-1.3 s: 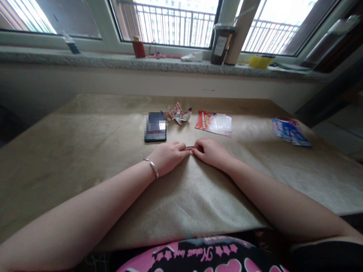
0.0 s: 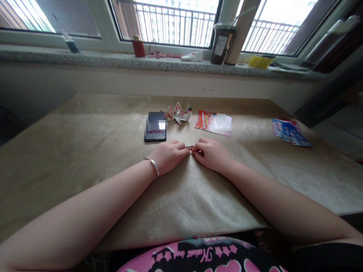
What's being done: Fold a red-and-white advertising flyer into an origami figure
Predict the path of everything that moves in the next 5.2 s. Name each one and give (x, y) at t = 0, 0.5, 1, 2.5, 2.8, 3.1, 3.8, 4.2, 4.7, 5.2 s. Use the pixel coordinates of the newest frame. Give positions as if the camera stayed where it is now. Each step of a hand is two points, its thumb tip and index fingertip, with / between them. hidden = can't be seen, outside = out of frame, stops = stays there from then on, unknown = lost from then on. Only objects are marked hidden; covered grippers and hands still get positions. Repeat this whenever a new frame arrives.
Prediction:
left hand: (184, 154)/(187, 154) (184, 157)/(187, 155) (183, 157)/(187, 155) (185, 156)/(190, 155) (182, 156)/(185, 157) (180, 157)/(180, 159) (183, 157)/(189, 154) (181, 158)/(186, 156) (179, 157)/(184, 156) (183, 157)/(187, 153)
right hand: (195, 152)/(194, 154) (195, 152)/(195, 155) (195, 152)/(196, 154) (201, 154)/(200, 157) (202, 154)/(201, 156) (203, 154)/(202, 157) (199, 155)/(194, 155) (200, 154)/(198, 156) (202, 154)/(201, 155) (195, 153)/(195, 152)

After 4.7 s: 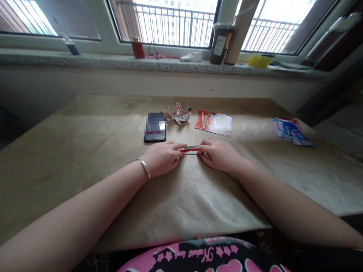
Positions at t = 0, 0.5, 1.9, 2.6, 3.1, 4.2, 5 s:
left hand: (178, 158)/(183, 157) (181, 157)/(186, 154) (182, 154)/(189, 150) (184, 152)/(189, 151) (182, 152)/(187, 149) (186, 153)/(185, 153) (183, 154)/(180, 155)
right hand: (201, 155)/(200, 156) (194, 154)/(194, 153) (193, 147)/(192, 148) (192, 146)/(192, 146) (193, 148)/(193, 148) (191, 151)/(191, 152) (194, 152)/(195, 153)

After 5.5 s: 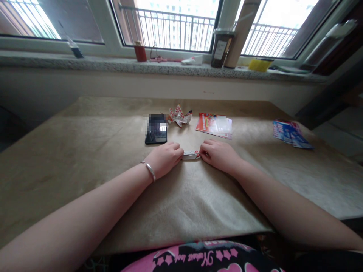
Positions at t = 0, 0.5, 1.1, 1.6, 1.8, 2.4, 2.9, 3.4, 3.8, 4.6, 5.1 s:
left hand: (181, 157)/(178, 158) (164, 137)/(165, 131) (158, 136)/(159, 128) (186, 157)/(184, 156) (186, 157)/(183, 158) (182, 154)/(187, 153) (184, 155)/(186, 159) (185, 155)/(186, 155) (186, 155)/(185, 156) (186, 157)/(187, 159) (187, 161)/(186, 161)
right hand: (201, 154)/(203, 155) (202, 154)/(203, 155) (202, 154)/(203, 155) (202, 154)/(202, 155) (199, 155)/(201, 156) (199, 155)/(196, 155) (196, 157)/(195, 158) (196, 155)/(195, 155) (194, 155)/(192, 156) (192, 158)/(195, 160) (198, 159)/(198, 161)

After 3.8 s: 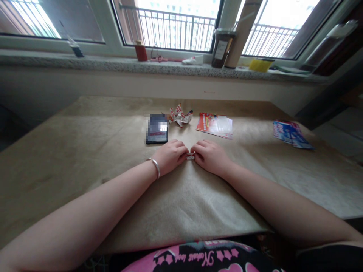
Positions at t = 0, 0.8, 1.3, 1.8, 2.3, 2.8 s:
left hand: (187, 155)/(186, 156) (188, 157)/(188, 158) (188, 160)/(188, 160) (189, 163)/(192, 157) (187, 160)/(189, 158) (186, 160)/(188, 157)
right hand: (195, 155)/(193, 155) (194, 158)/(196, 159) (199, 158)/(199, 160) (197, 154)/(194, 154) (197, 157)/(193, 158) (196, 160)/(194, 159)

